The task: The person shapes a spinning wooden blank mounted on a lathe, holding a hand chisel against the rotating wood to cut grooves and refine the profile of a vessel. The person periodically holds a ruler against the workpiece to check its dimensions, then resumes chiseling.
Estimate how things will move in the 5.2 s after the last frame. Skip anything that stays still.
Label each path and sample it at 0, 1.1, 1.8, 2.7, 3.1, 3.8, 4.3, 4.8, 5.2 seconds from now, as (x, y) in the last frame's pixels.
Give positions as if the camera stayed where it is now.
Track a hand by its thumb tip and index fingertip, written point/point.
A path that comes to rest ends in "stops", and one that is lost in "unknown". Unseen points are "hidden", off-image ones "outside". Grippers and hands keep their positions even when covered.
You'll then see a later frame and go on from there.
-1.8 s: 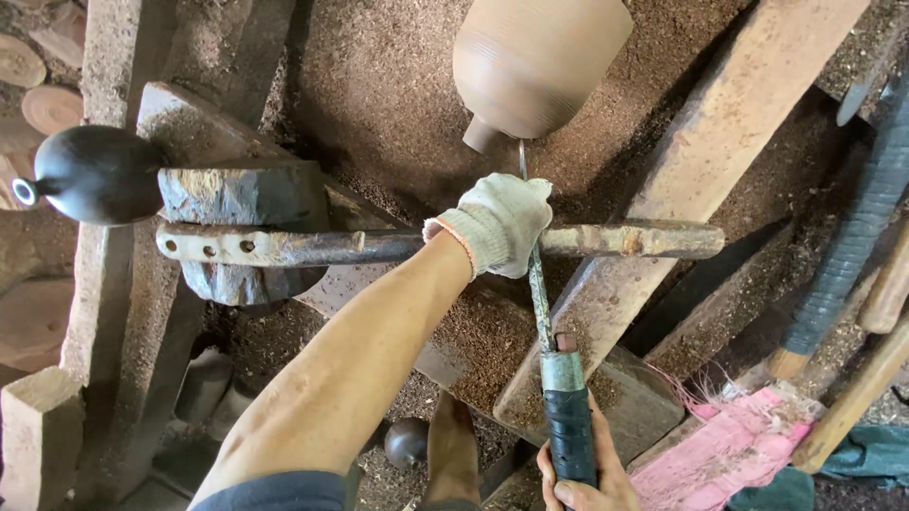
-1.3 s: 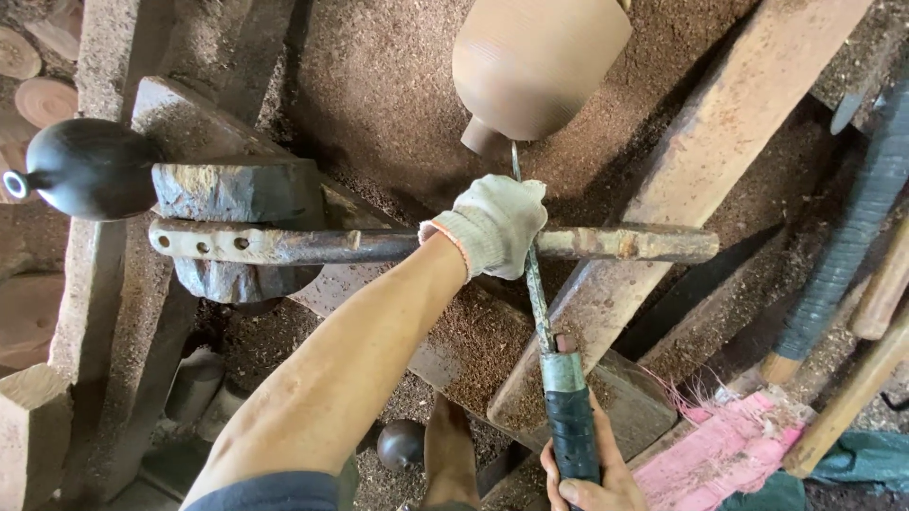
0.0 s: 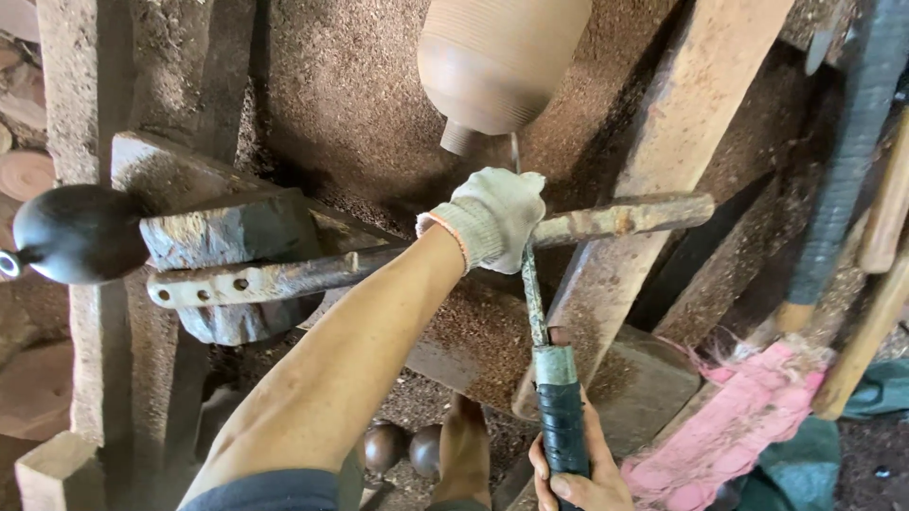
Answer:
long chisel with black-wrapped handle: (540, 335) (580, 320) (536, 331) (568, 317) (571, 315) (570, 315) (554, 329) (534, 339) (545, 336)
right hand: (554, 479)/(571, 377) (630, 453)/(614, 354) (545, 473)/(572, 374) (619, 451)/(608, 362) (629, 447)/(608, 366) (626, 448)/(603, 367) (590, 474)/(589, 383) (545, 484)/(556, 398) (573, 482)/(580, 394)

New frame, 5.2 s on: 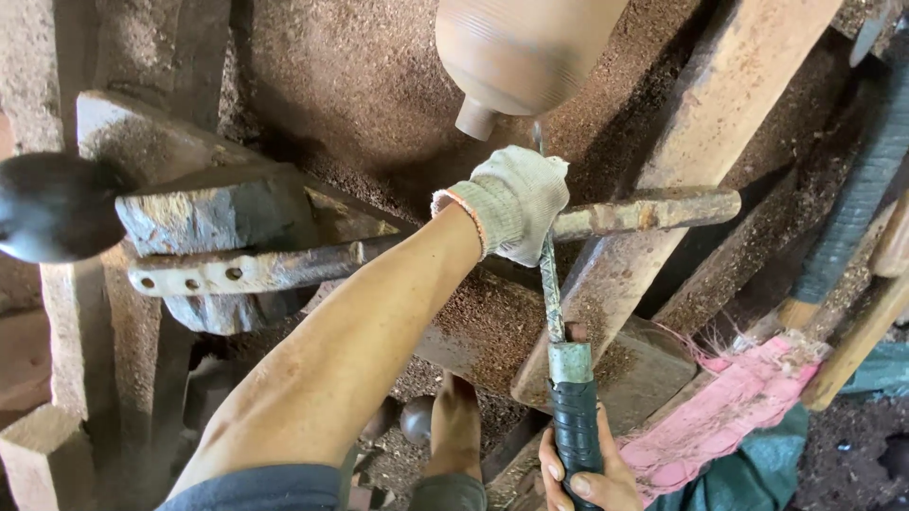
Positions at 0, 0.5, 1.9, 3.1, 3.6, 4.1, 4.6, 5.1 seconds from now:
long chisel with black-wrapped handle: (557, 332) (579, 322) (729, 346) (821, 286) (731, 293) (739, 293) (630, 249) (635, 232)
tool rest bar with holes on a wooden block: (409, 247) (409, 247) (409, 247) (402, 216) (423, 241) (367, 223) stops
left hand: (519, 240)/(530, 197) (524, 241)/(525, 201) (491, 102)/(459, 83) (392, 223)/(385, 216) (417, 265)/(401, 234) (478, 214)/(494, 169) (547, 139)/(539, 124) (551, 156)/(536, 104)
right hand: (579, 478)/(585, 389) (626, 460)/(608, 366) (433, 353)/(437, 340) (846, 421)/(868, 321) (776, 339)/(761, 319) (792, 314)/(746, 326) (686, 379)/(681, 264) (717, 371)/(708, 267)

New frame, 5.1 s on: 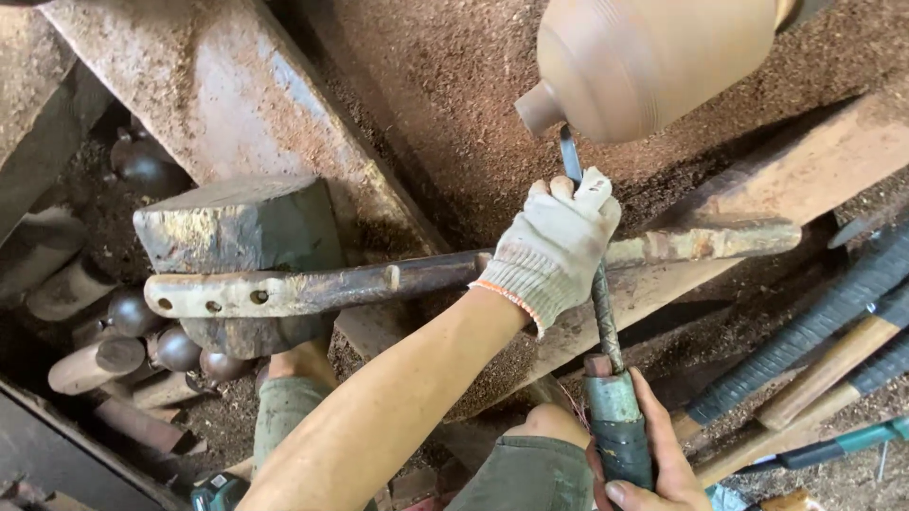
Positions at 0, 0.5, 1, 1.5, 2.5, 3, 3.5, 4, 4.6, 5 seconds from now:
long chisel with black-wrapped handle: (609, 345) (610, 337) (608, 334) (609, 342) (650, 390) (633, 355) (627, 345) (619, 350) (621, 340) (625, 335)
left hand: (582, 244)/(595, 190) (580, 249)/(594, 216) (588, 242)/(596, 213) (602, 228)/(602, 206) (531, 272)/(588, 235) (603, 265)/(641, 219) (606, 272)/(618, 238) (600, 269)/(622, 235) (595, 267)/(605, 237) (601, 269)/(611, 235)
right hand: (612, 490)/(634, 390) (612, 477)/(633, 374) (613, 479)/(632, 373) (608, 483)/(632, 379) outside/(671, 453) (625, 488)/(652, 388) (612, 483)/(637, 383) (584, 478)/(619, 390) (607, 474)/(637, 389) (621, 470)/(643, 377)

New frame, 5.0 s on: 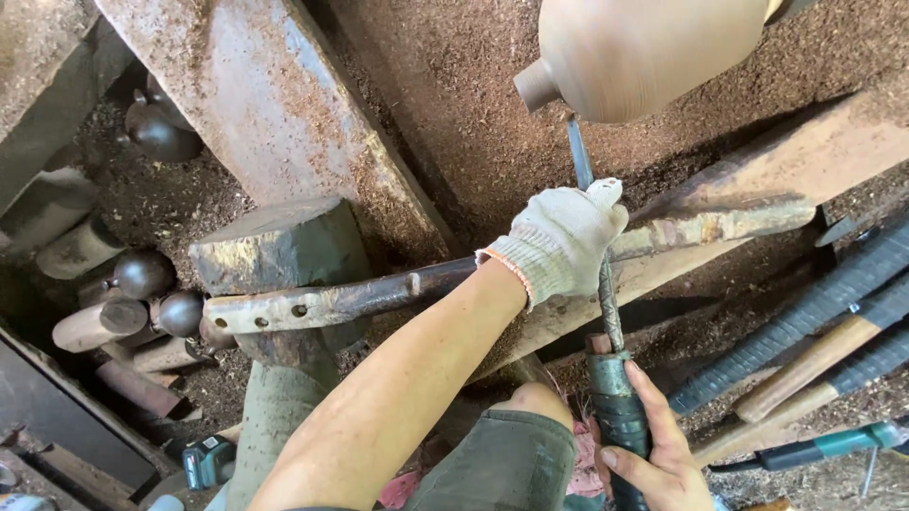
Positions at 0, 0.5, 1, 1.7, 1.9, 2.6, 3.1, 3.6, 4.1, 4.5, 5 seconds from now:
long chisel with black-wrapped handle: (612, 326) (609, 340) (594, 347) (609, 329) (610, 332) (603, 337) (595, 349) (600, 343) (606, 330) (608, 333) (603, 339)
left hand: (592, 262)/(602, 229) (591, 268)/(606, 239) (581, 272)/(598, 247) (582, 266)/(589, 234) (583, 268)/(591, 236) (583, 264)/(600, 236) (596, 262)/(608, 244) (584, 271)/(601, 242) (575, 271)/(586, 229) (574, 271)/(579, 244) (575, 273)/(589, 247)
right hand: (602, 456)/(627, 369) (577, 464)/(617, 380) (554, 466)/(603, 385) (603, 461)/(627, 370) (604, 464)/(627, 371) (568, 467)/(610, 382) (541, 466)/(598, 389) (558, 463)/(606, 384) (592, 460)/(618, 373) (596, 459)/(618, 373) (573, 458)/(605, 381)

